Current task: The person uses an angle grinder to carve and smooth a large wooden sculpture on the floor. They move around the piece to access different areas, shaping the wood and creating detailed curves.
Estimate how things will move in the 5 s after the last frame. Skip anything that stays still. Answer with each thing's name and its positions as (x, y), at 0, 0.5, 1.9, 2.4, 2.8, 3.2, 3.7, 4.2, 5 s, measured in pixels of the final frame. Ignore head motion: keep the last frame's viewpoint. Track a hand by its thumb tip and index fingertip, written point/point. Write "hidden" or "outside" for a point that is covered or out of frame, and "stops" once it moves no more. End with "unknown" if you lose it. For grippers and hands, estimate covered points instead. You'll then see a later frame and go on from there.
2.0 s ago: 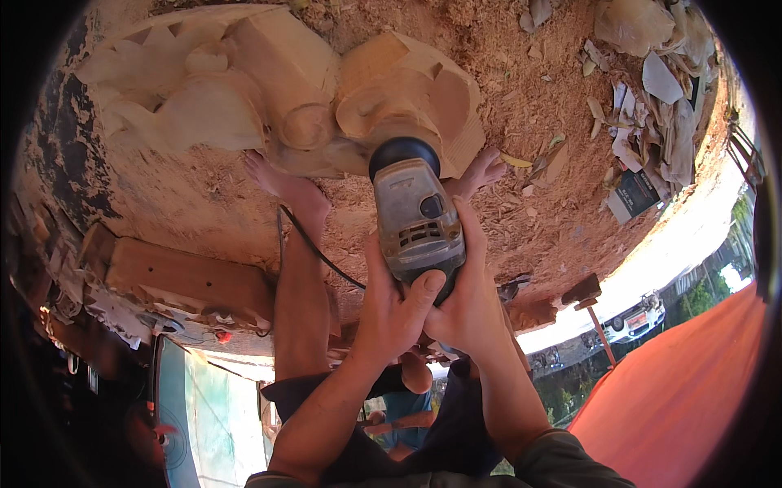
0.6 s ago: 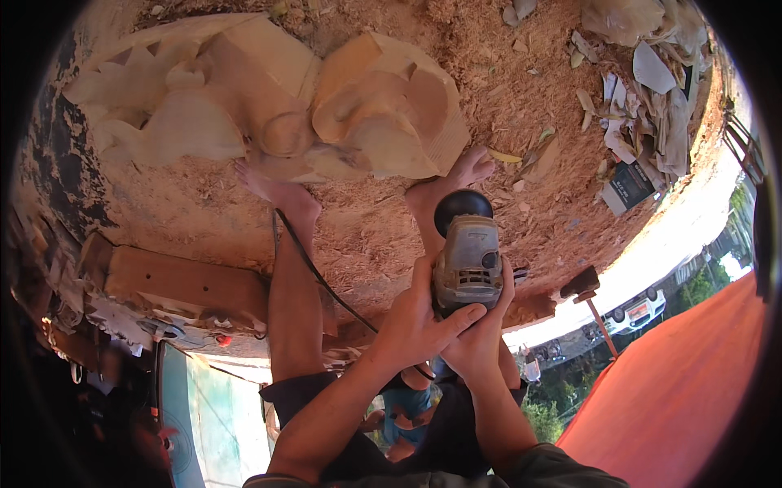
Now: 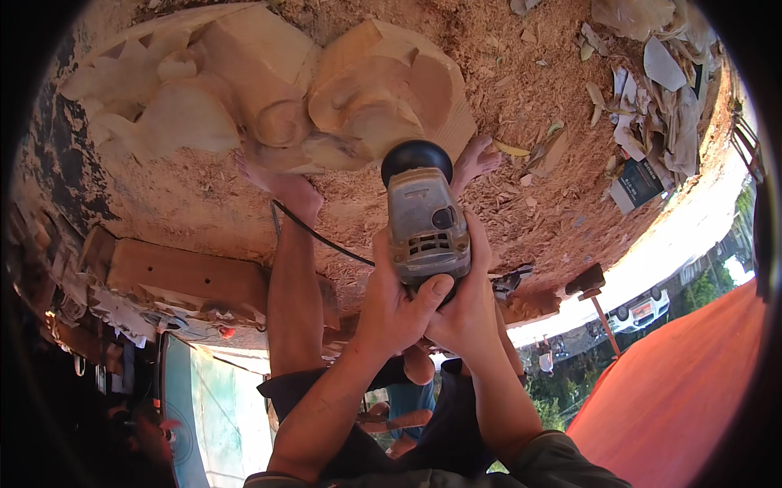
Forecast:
grey and dark green angle grinder: (426, 226) (429, 230) (364, 219) (356, 204) (345, 239) (375, 203) (384, 204) (379, 204) (384, 209)
left hand: (457, 279)/(411, 221) (436, 282)/(420, 222) (362, 262)/(369, 217) (358, 246)/(356, 203) (354, 267)/(344, 234) (382, 247)/(373, 205) (391, 245)/(386, 207) (390, 250)/(378, 217) (393, 264)/(388, 212)
right hand: (405, 290)/(476, 211) (406, 296)/(476, 213) (364, 285)/(398, 187) (359, 272)/(388, 172) (365, 296)/(377, 189) (379, 271)/(405, 166) (392, 265)/(412, 160) (381, 276)/(413, 169) (389, 282)/(416, 179)

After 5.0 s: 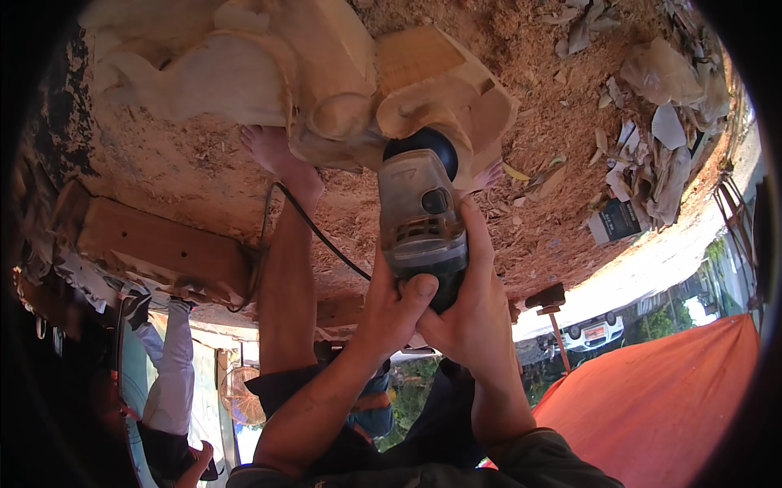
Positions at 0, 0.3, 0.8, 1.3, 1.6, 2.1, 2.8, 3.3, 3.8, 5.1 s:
grey and dark green angle grinder: (422, 220) (416, 218) (430, 229) (461, 214) (456, 206) (456, 230) (441, 221) (438, 217) (438, 214) (479, 212)
left hand: (429, 275)/(412, 218) (430, 272)/(408, 217) (452, 287)/(427, 232) (502, 278)/(479, 214) (499, 268)/(476, 204) (491, 283)/(467, 222) (477, 270)/(448, 211) (478, 269)/(444, 205) (479, 265)/(445, 205) (518, 284)/(489, 206)
right hand: (414, 289)/(464, 200) (410, 288)/(457, 196) (435, 302)/(470, 205) (461, 274)/(499, 199) (460, 264)/(494, 187) (462, 292)/(489, 202) (448, 281)/(476, 185) (448, 278)/(475, 182) (447, 284)/(472, 182) (484, 280)/(518, 190)

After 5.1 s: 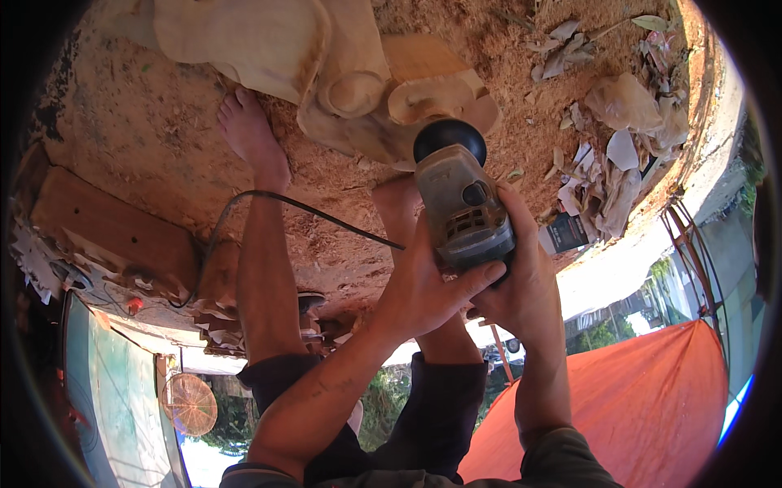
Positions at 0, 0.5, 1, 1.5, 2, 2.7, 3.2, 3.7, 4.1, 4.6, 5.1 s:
grey and dark green angle grinder: (462, 204) (450, 213) (444, 201) (442, 200) (439, 197) (435, 216) (445, 215) (444, 207) (459, 200) (452, 205) (437, 234)
left hand: (498, 269)/(468, 201) (488, 269)/(455, 207) (480, 258)/(447, 200) (480, 253)/(445, 195) (479, 253)/(447, 196) (473, 266)/(432, 204) (482, 263)/(444, 212) (466, 251)/(417, 200) (477, 258)/(434, 203) (473, 251)/(418, 201) (471, 290)/(437, 241)
right hand: (461, 270)/(503, 184) (446, 279)/(490, 190) (439, 264)/(484, 179) (441, 265)/(481, 179) (437, 263)/(481, 174) (437, 276)/(471, 189) (443, 275)/(477, 192) (441, 244)/(478, 178) (453, 250)/(487, 185) (453, 249)/(485, 186) (432, 288)/(474, 212)

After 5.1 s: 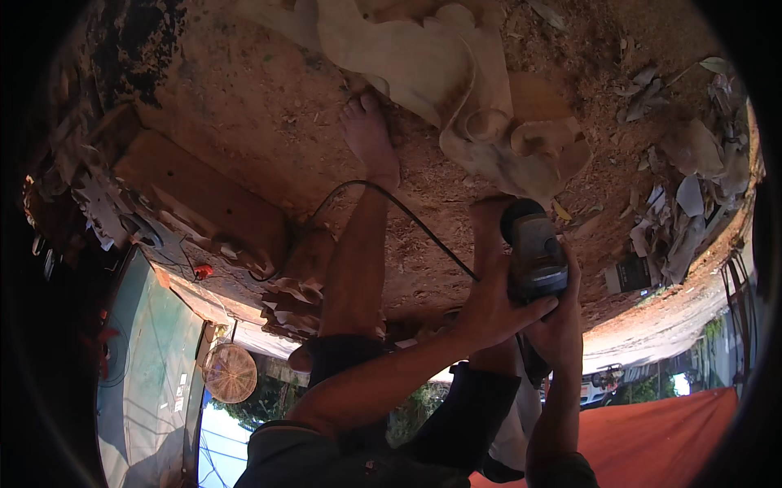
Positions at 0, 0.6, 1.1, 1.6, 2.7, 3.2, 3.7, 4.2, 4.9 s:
grey and dark green angle grinder: (535, 254) (500, 223) (496, 211) (517, 218) (510, 209) (531, 221) (508, 212) (512, 211) (524, 226)
left hand: (554, 306)/(532, 261) (523, 273)/(490, 229) (512, 264)/(481, 218) (536, 264)/(515, 219) (525, 257)/(501, 221) (545, 270)/(525, 222) (530, 267)/(499, 217) (533, 260)/(506, 217) (543, 279)/(508, 223)
right hand: (522, 300)/(568, 240) (486, 283)/(534, 204) (477, 272)/(529, 194) (501, 272)/(554, 202) (490, 270)/(545, 190) (509, 277)/(566, 207) (496, 275)/(537, 200) (493, 273)/(545, 190) (509, 284)/(555, 207)

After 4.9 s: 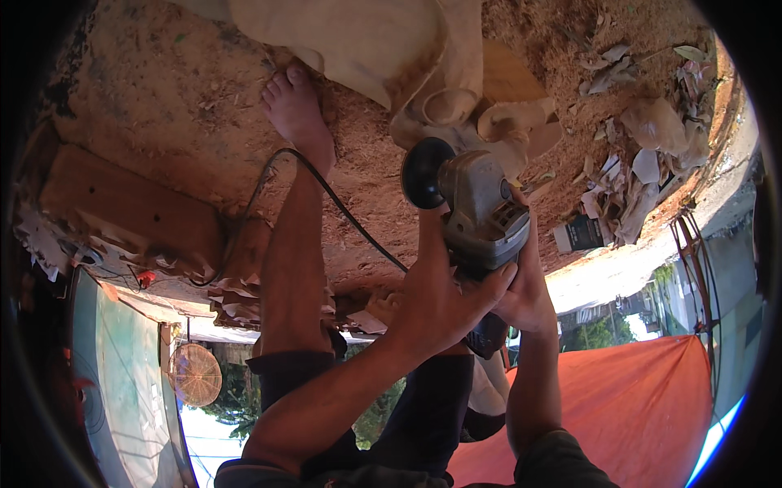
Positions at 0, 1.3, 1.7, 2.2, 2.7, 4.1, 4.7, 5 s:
grey and dark green angle grinder: (479, 212) (498, 229) (472, 194) (478, 211) (470, 197) (495, 218) (498, 217) (504, 205)
left hand: (506, 272)/(458, 207) (526, 284)/(490, 218) (504, 249)/(456, 186) (508, 263)/(439, 192) (503, 253)/(467, 200) (525, 271)/(488, 207) (531, 267)/(505, 216) (545, 266)/(524, 218)
right hand: (469, 281)/(512, 187) (478, 289)/(537, 211) (457, 256)/(515, 176) (465, 272)/(518, 192) (455, 265)/(510, 181) (473, 279)/(531, 205) (498, 274)/(538, 201) (520, 262)/(539, 194)

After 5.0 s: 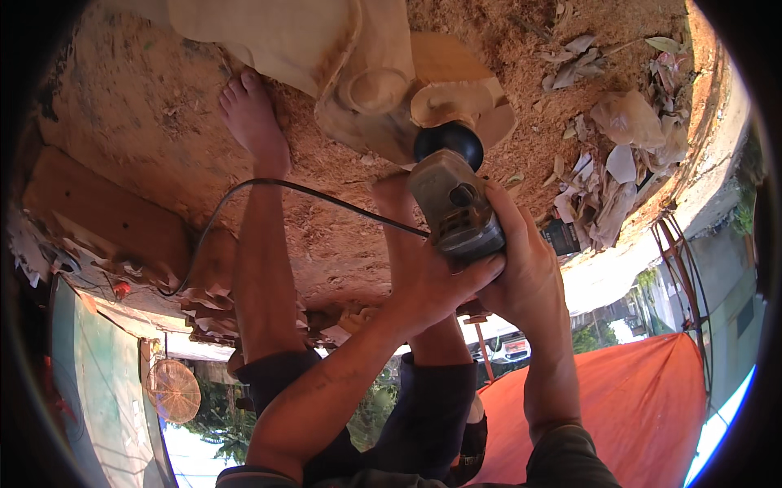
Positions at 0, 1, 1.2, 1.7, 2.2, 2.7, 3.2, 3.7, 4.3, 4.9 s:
grey and dark green angle grinder: (455, 201) (453, 203) (454, 197) (462, 206) (475, 201) (472, 201) (468, 214) (476, 202) (486, 206) (472, 231)
left hand: (502, 264)/(481, 216) (502, 266)/(465, 209) (504, 251)/(473, 202) (514, 257)/(500, 216) (524, 265)/(506, 213) (531, 265)/(518, 221) (528, 266)/(503, 208) (533, 273)/(508, 212) (537, 276)/(503, 207) (518, 291)/(477, 215)
right hand: (475, 262)/(489, 184) (465, 273)/(492, 172) (469, 263)/(494, 166) (497, 266)/(491, 177) (502, 262)/(503, 178) (507, 262)/(499, 172) (499, 276)/(496, 176) (488, 273)/(506, 176) (497, 271)/(519, 174) (471, 293)/(509, 200)

